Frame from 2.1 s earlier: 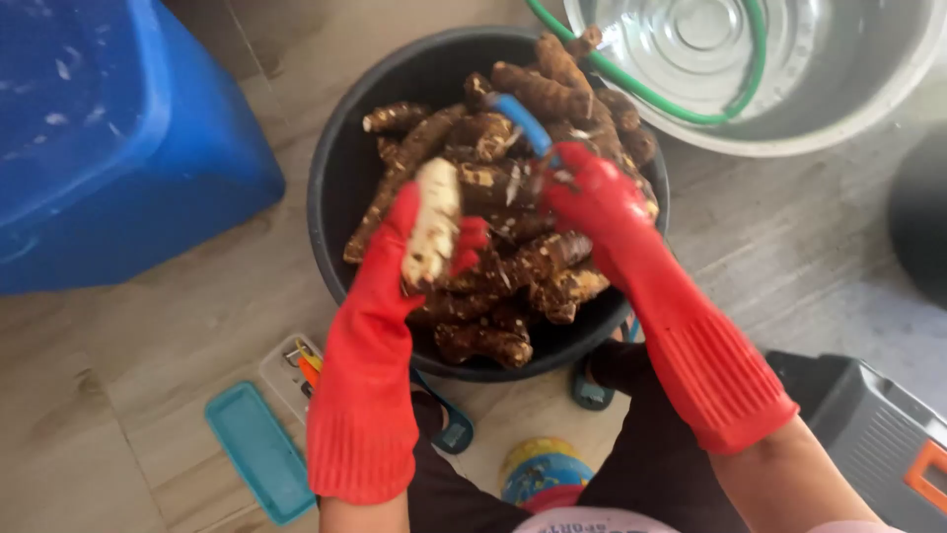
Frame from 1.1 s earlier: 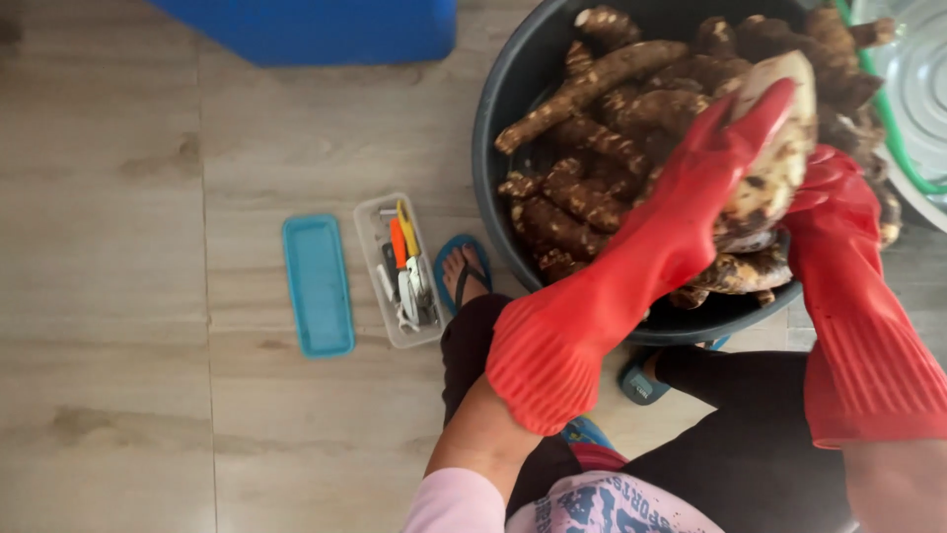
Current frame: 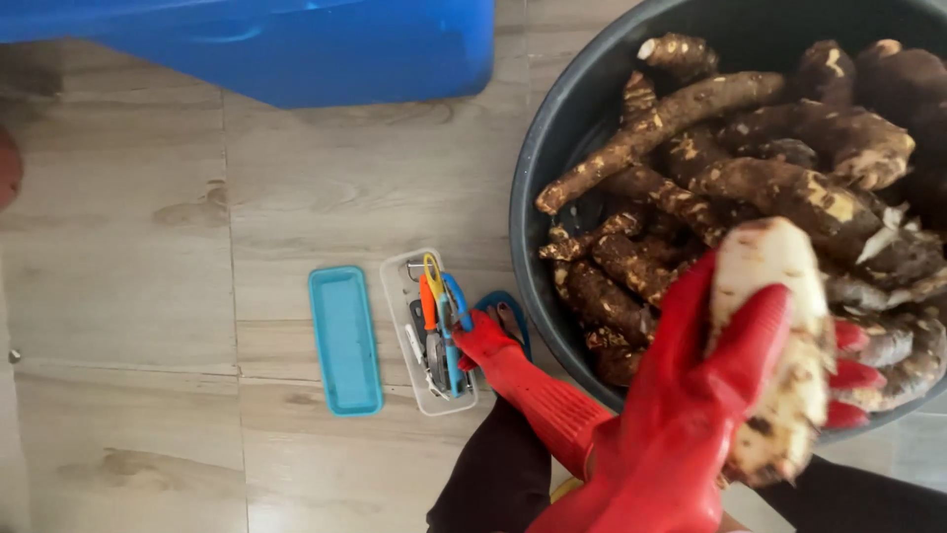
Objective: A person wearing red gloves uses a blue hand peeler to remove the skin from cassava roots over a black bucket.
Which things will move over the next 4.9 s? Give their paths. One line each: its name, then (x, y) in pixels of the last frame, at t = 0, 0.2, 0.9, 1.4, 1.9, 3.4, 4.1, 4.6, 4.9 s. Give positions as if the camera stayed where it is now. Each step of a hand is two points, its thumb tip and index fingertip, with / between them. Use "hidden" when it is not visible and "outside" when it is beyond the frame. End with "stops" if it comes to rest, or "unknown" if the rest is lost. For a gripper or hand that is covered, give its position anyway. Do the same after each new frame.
short peeled cassava root: (772, 348) (752, 313) (673, 191) (724, 203) (757, 220) (754, 207) (789, 199) (812, 215) (839, 231)
blue hand peeler: (460, 306) (478, 307) (766, 272) (803, 245) outside (913, 193) (809, 219) (844, 215) outside
left hand: (743, 254)/(738, 205) (749, 262)/(755, 231) (658, 165)/(711, 172) (736, 163)/(748, 182) (755, 152)/(812, 207) (750, 155)/(806, 213) (799, 134)/(849, 168) (829, 144)/(878, 173) (817, 165)/(869, 189)
right hand: (766, 297)/(755, 251) (544, 301)/(545, 303) (761, 304)/(773, 280) (797, 292)/(812, 265) (912, 263)/(909, 253) (893, 265)/(896, 236) (812, 263)/(822, 237) (826, 273)/(838, 247) (931, 232)/(915, 234)

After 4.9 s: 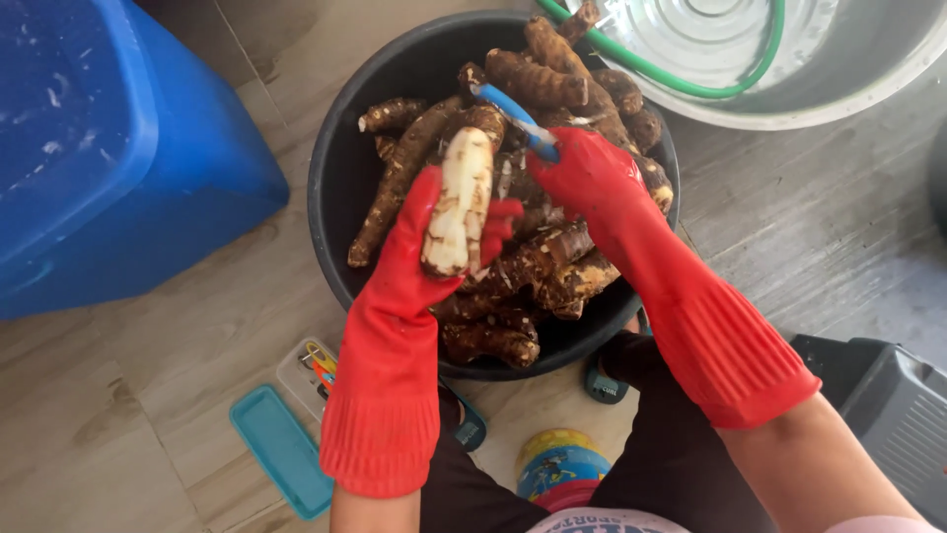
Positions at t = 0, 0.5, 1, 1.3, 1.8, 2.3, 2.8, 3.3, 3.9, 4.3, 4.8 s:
short peeled cassava root: (459, 203) (461, 200) (434, 187) (435, 182) (419, 192) (433, 200) (413, 195) (405, 205) (411, 203) (395, 207) (464, 213)
blue hand peeler: (527, 127) (520, 139) (467, 210) (486, 182) (496, 164) (496, 180) (477, 168) (462, 195) (463, 193) (472, 174) (530, 121)
left hand: (400, 179)/(466, 165) (418, 183)/(474, 189) (402, 159)/(453, 151) (392, 159)/(440, 145) (391, 171)/(433, 154) (392, 179)/(425, 174) (374, 175)/(423, 161) (394, 192)/(430, 167) (397, 216)/(412, 181) (383, 218)/(386, 177) (465, 211)/(453, 186)
right hand: (532, 166)/(541, 167) (514, 185)/(528, 157) (486, 231)/(486, 204) (493, 219)/(500, 189) (492, 209)/(503, 195) (494, 219)/(505, 189) (477, 215)/(488, 207) (466, 224)/(473, 224) (478, 223)/(487, 212) (443, 215)/(460, 214) (495, 156)/(478, 134)

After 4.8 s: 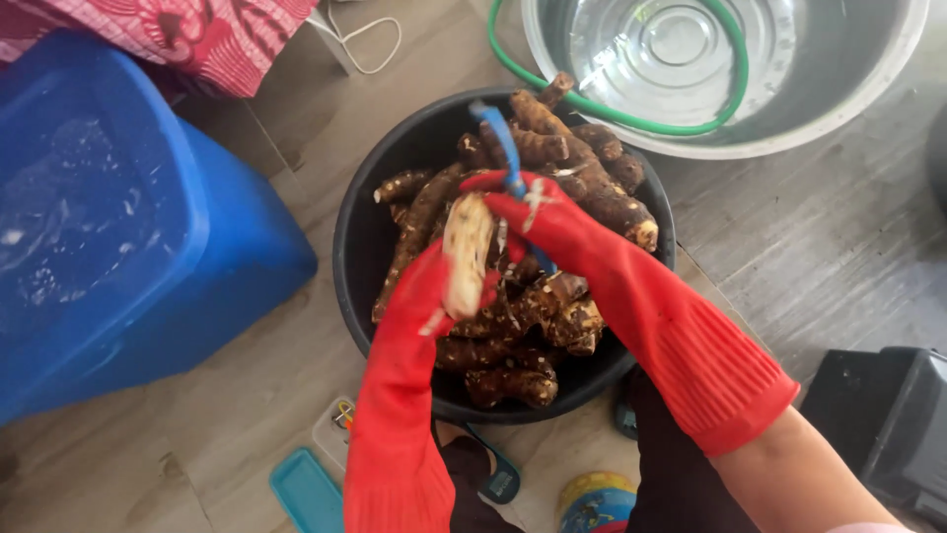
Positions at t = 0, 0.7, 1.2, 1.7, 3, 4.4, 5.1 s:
blue hand peeler: (513, 172) (487, 212) (479, 227) (501, 205) (490, 229) (494, 225) (488, 219)
left hand: (465, 252)/(455, 233) (495, 268)/(463, 243) (485, 263)/(455, 253) (492, 231)/(469, 225) (487, 222)/(478, 214) (505, 255)/(443, 221) (471, 244)/(467, 211)
right hand: (487, 203)/(472, 187) (491, 266)/(506, 252) (498, 259)/(510, 252) (507, 252)/(520, 240) (509, 261)/(519, 252) (499, 264)/(515, 255) (504, 258)/(506, 240)

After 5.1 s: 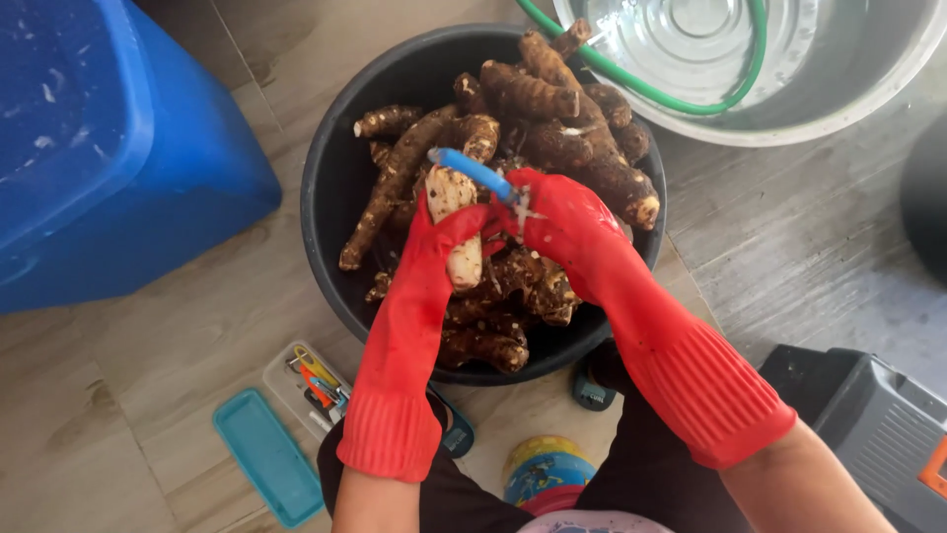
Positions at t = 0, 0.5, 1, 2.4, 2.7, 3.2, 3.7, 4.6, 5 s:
short peeled cassava root: (457, 225) (465, 232) (459, 224) (474, 230) (461, 220) (469, 231) (451, 210) (476, 205) (466, 189)
blue hand peeler: (490, 179) (501, 179) (493, 174) (501, 174) (507, 169) (493, 172) (517, 155) (522, 127) (483, 210)
left hand: (471, 206)/(466, 167) (495, 219)/(464, 180) (486, 221)/(450, 180) (498, 218)/(475, 177) (482, 205)/(466, 169) (473, 209)/(468, 173) (443, 183)/(434, 161) (448, 197)/(474, 196) (487, 219)/(459, 185)
right hand: (503, 225)/(506, 206) (504, 216)/(518, 209) (502, 218)/(514, 212) (503, 219)/(512, 214) (503, 206)/(512, 197) (509, 230)/(514, 202) (494, 192)/(520, 206) (489, 166)/(486, 147) (506, 245)/(508, 226)

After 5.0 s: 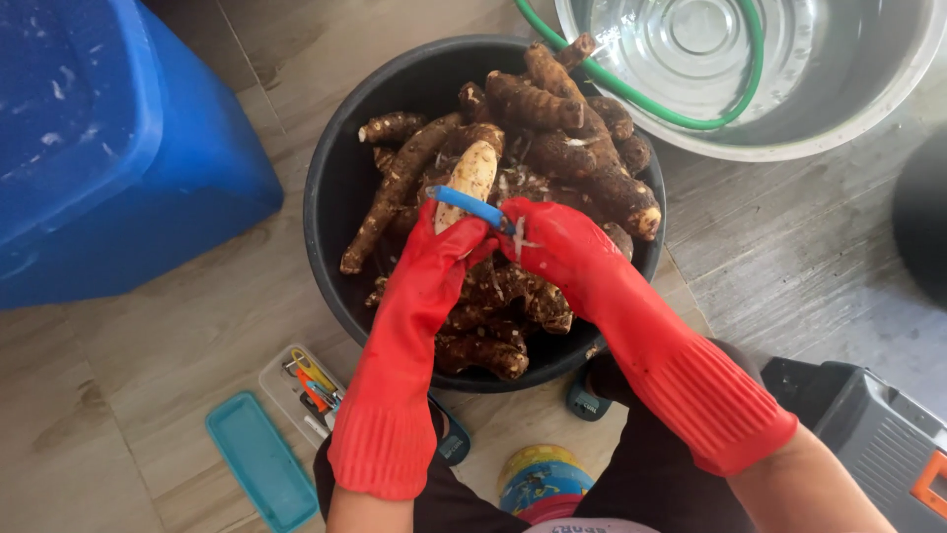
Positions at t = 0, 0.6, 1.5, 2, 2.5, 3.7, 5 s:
short peeled cassava root: (466, 190) (473, 195) (492, 204) (488, 199) (532, 183) (743, 128) (759, 109)
blue hand peeler: (482, 212) (492, 187) (546, 163) (548, 143) (582, 134) (786, 160) (557, 188)
large curved brown cassava root: (528, 188) (528, 188) (528, 188) (528, 188) (528, 188) (528, 188) (458, 198)
left hand: (486, 219)/(460, 186) (495, 230)/(446, 180) (468, 158)/(482, 170) (494, 219)/(469, 202) (499, 174)/(515, 157) (433, 294)/(436, 219) (368, 172)/(357, 180)
right hand: (503, 246)/(506, 228) (502, 235)/(504, 226) (522, 154)/(511, 170) (506, 150)/(498, 149) (542, 126)/(536, 132) (701, 130)/(697, 133) (520, 167)/(510, 160)

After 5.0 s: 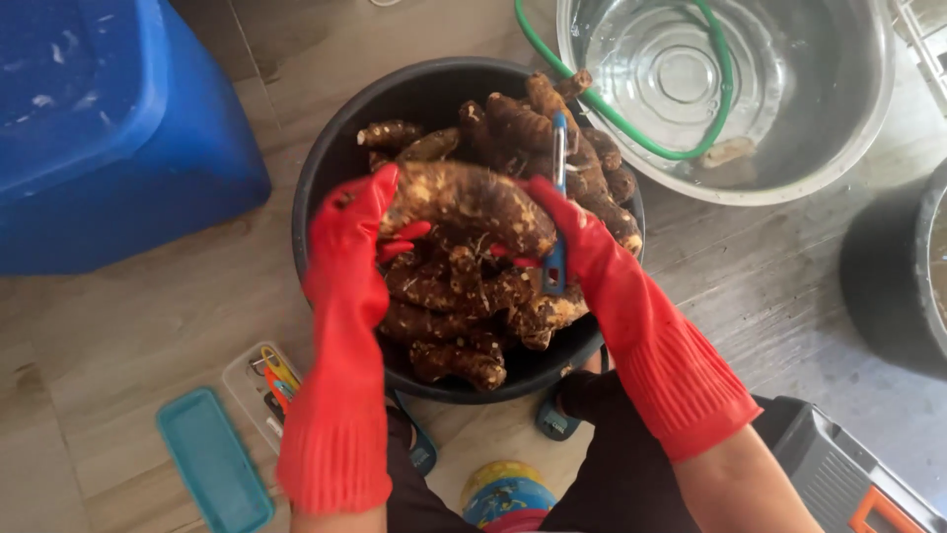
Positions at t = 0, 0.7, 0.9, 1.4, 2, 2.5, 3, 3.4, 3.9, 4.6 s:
blue hand peeler: (558, 200) (550, 191) (587, 176) (545, 190) (562, 197) (568, 238) (566, 271) (518, 320) (517, 259) (503, 294)
large curved brown cassava root: (466, 198) (480, 216) (500, 214) (513, 257) (509, 224) (504, 260) (502, 261) (519, 264) (514, 255) (512, 254)
left hand: (391, 159)/(372, 169) (491, 196)/(502, 200) (537, 249)/(476, 209) (507, 237)/(507, 202) (553, 291)/(576, 279) (519, 283)/(509, 279) (533, 349)/(482, 300) (525, 342)/(476, 301) (505, 339)/(467, 291) (489, 344)/(475, 299)
right hand: (527, 176)/(516, 170) (509, 222)/(520, 205) (546, 193)/(556, 191) (530, 216)/(532, 199) (550, 211)/(545, 213) (550, 260)/(551, 251) (536, 305)/(550, 293) (532, 361)/(527, 337) (531, 292)/(531, 284) (511, 302)/(524, 293)

